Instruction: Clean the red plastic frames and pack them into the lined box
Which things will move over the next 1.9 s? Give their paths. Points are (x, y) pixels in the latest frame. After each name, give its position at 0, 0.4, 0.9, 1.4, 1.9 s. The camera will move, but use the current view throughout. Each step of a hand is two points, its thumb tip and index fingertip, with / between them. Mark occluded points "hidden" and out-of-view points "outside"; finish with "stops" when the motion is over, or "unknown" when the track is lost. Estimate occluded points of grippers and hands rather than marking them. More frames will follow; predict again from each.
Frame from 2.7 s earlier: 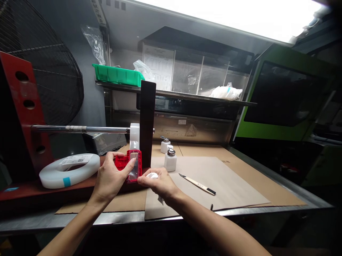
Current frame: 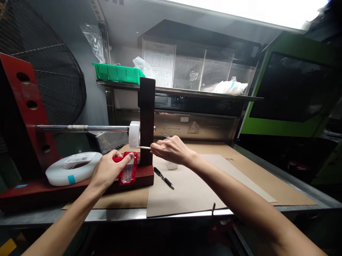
red plastic frame: (127, 168) (126, 169) (120, 177) (120, 243) outside
white-handled craft knife: (151, 149) (146, 152) (174, 162) (200, 185) (209, 204)
left hand: (134, 154)/(121, 162) (133, 155)/(121, 163) (129, 161)/(116, 171) unknown
right hand: (152, 149)/(157, 151) (150, 151)/(153, 152) (173, 162)/(177, 165) (197, 179)/(196, 182) outside

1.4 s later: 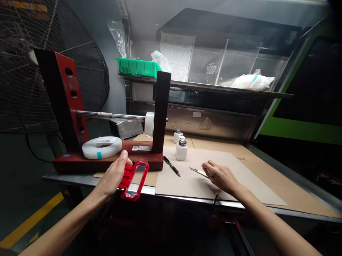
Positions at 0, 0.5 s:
red plastic frame: (134, 204) outside
white-handled craft knife: (204, 174) (210, 189)
right hand: (203, 170)/(201, 172) outside

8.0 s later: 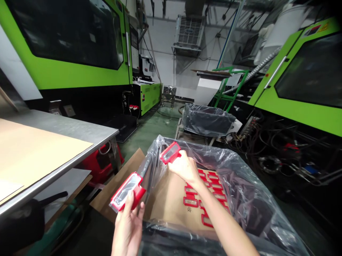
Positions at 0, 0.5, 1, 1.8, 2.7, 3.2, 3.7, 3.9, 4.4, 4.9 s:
red plastic frame: (128, 193) (163, 190) (152, 213) hidden hidden hidden hidden hidden hidden hidden
red plastic frame: (170, 153) (181, 156) (133, 179) hidden hidden hidden hidden hidden hidden hidden
left hand: (135, 191)/(134, 187) (164, 184)/(164, 188) (145, 187)/(140, 177) unknown
right hand: (171, 164)/(178, 155) (181, 168)/(186, 160) (140, 194)/(144, 178) unknown

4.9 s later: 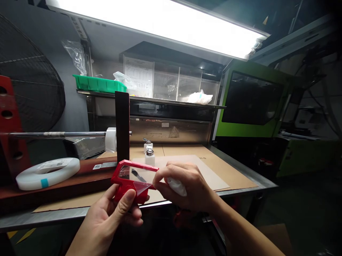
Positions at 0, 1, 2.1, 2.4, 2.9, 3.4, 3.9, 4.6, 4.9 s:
red plastic frame: (134, 181) (144, 193) (115, 182) (116, 181) (121, 175) (119, 176) (110, 177) (113, 172) (114, 169)
white wiping cloth: (177, 186) (142, 165) (160, 163) (157, 169) (139, 199) (138, 197) (151, 189) (165, 161) (163, 162)
left hand: (140, 188)/(138, 187) (145, 188)/(148, 198) (115, 182)/(126, 181) (120, 180)/(125, 179) (124, 180)/(130, 179) (128, 180)/(131, 181) (112, 178)/(122, 176) unknown
right hand: (158, 185)/(155, 190) (129, 167)/(130, 164) (140, 163)/(142, 166) (140, 166)/(141, 169) (129, 188)/(130, 189) (128, 186)/(131, 189) (133, 181)/(127, 181) (142, 149)/(139, 160) (139, 151)/(141, 160)

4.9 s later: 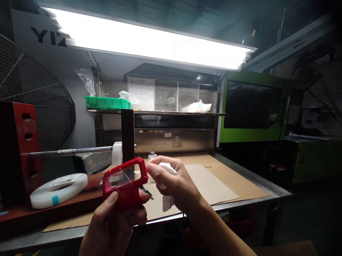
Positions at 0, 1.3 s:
red plastic frame: (125, 183) (98, 30)
white wiping cloth: (167, 175) (145, 109)
left hand: (126, 187)/(137, 183) (94, 45)/(105, 48)
right hand: (146, 166)/(148, 173) (130, 68)/(121, 57)

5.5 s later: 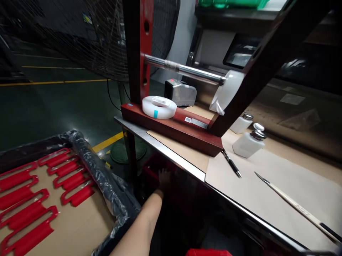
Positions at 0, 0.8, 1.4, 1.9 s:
red plastic frame: hidden outside (203, 244) (205, 252)

